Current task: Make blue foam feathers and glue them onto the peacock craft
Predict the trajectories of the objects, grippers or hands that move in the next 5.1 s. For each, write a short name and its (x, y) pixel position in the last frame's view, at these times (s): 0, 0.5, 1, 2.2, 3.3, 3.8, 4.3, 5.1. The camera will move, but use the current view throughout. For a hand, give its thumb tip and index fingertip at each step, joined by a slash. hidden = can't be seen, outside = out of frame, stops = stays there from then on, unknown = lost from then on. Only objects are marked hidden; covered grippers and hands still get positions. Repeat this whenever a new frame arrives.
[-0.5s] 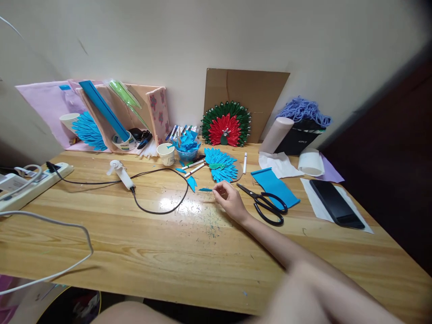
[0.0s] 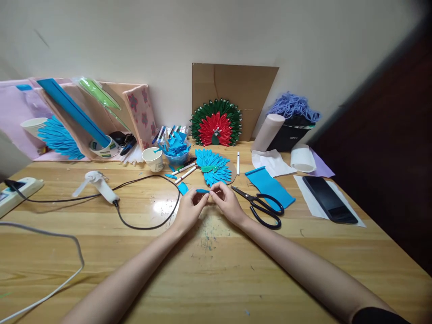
left hand: (209, 195)/(209, 196) (207, 197)/(208, 201) (208, 198)/(206, 205) (201, 193)/(204, 200) (201, 192)/(199, 198) (204, 195)/(202, 199) (206, 196)/(202, 201) (201, 194)/(200, 201)
right hand: (211, 191)/(212, 192) (209, 198)/(212, 200) (210, 203)/(210, 206) (207, 199)/(209, 201) (206, 199)/(205, 195) (207, 197)/(207, 199) (209, 194)/(210, 197) (206, 200)/(205, 192)

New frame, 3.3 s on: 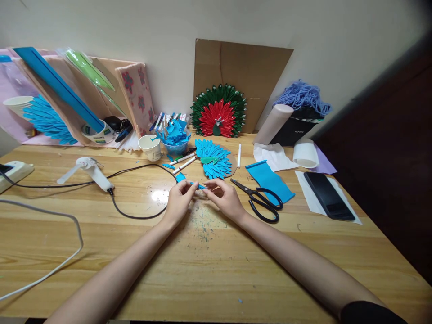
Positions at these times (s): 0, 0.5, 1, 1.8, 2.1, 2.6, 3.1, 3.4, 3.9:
small folded blue feather: (200, 186) (200, 186) (202, 185) (201, 187) (202, 190) (145, 193) (76, 200) (76, 205) (74, 208)
white hot glue gun: (97, 174) (97, 174) (97, 174) (97, 174) (97, 174) (97, 174) (94, 174) (97, 174) (105, 201)
left hand: (199, 184)/(197, 190) (202, 187)/(200, 191) (204, 188)/(200, 193) (199, 186)/(198, 193) (201, 187)/(198, 196) (139, 193)/(144, 200) (62, 201)/(75, 201) (62, 205)/(74, 204) (64, 205)/(72, 206)
right hand: (204, 191)/(204, 187) (205, 189)/(205, 191) (208, 186)/(208, 189) (205, 192)/(204, 184) (203, 196)/(204, 182) (189, 204)/(186, 196) (88, 187)/(95, 182) (90, 189)/(99, 194) (106, 212)/(113, 215)

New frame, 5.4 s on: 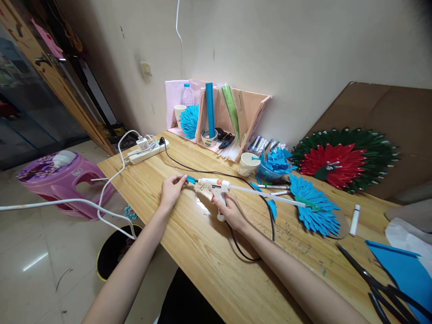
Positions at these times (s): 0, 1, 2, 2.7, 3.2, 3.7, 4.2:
small folded blue feather: (191, 180) (189, 179) (288, 217) (292, 222) stops
white hot glue gun: (215, 188) (215, 184) (213, 165) stops
left hand: (189, 176)/(188, 178) (186, 175)/(186, 177) (292, 209)/(280, 212) (294, 215)/(282, 217) stops
right hand: (214, 198)/(213, 203) (215, 193)/(212, 198) (303, 230)/(302, 222) (296, 232)/(297, 224) (297, 231)/(297, 226) (294, 233)/(297, 227) (294, 233)/(297, 226)

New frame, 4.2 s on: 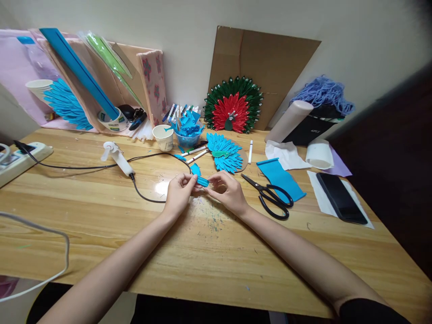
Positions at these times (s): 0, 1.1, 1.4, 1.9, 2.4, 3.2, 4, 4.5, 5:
small folded blue feather: (203, 182) (203, 180) (203, 180) (203, 180) (202, 180) (204, 181) (207, 174) (205, 177) (206, 172)
left hand: (200, 175)/(198, 180) (200, 175)/(198, 180) (200, 175)/(199, 180) (201, 176)/(200, 180) (201, 175)/(199, 180) (203, 178)/(203, 187) (183, 200)/(197, 191) unknown
right hand: (207, 189)/(208, 182) (209, 186)/(209, 183) (208, 186)/(208, 183) (209, 185)/(209, 182) (209, 185)/(209, 184) (210, 185)/(209, 184) (214, 178)/(213, 181) (211, 179)/(211, 183) (208, 173)/(208, 177)

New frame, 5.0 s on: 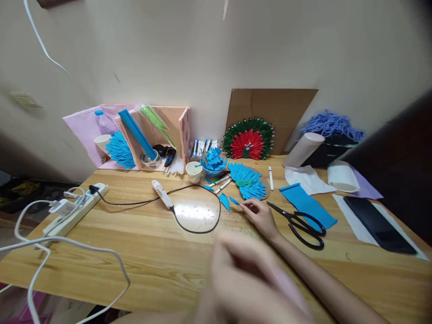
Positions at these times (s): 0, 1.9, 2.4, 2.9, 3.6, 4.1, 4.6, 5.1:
small folded blue feather: (234, 201) (210, 188) stops

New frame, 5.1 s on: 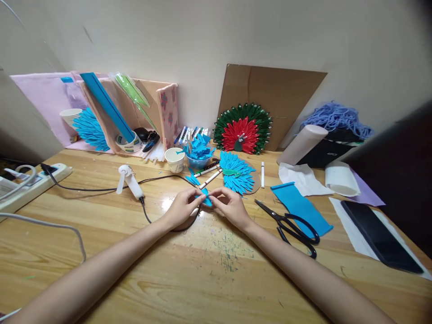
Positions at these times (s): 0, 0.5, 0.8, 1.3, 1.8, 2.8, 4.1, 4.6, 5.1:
right hand: (210, 197)/(209, 196) (212, 201)/(208, 200) (212, 200)/(208, 199) (209, 202)/(207, 200) (210, 201)/(211, 203) (212, 201)/(211, 201) (216, 198)/(214, 198) (215, 199)/(214, 199) (219, 194)/(219, 194)

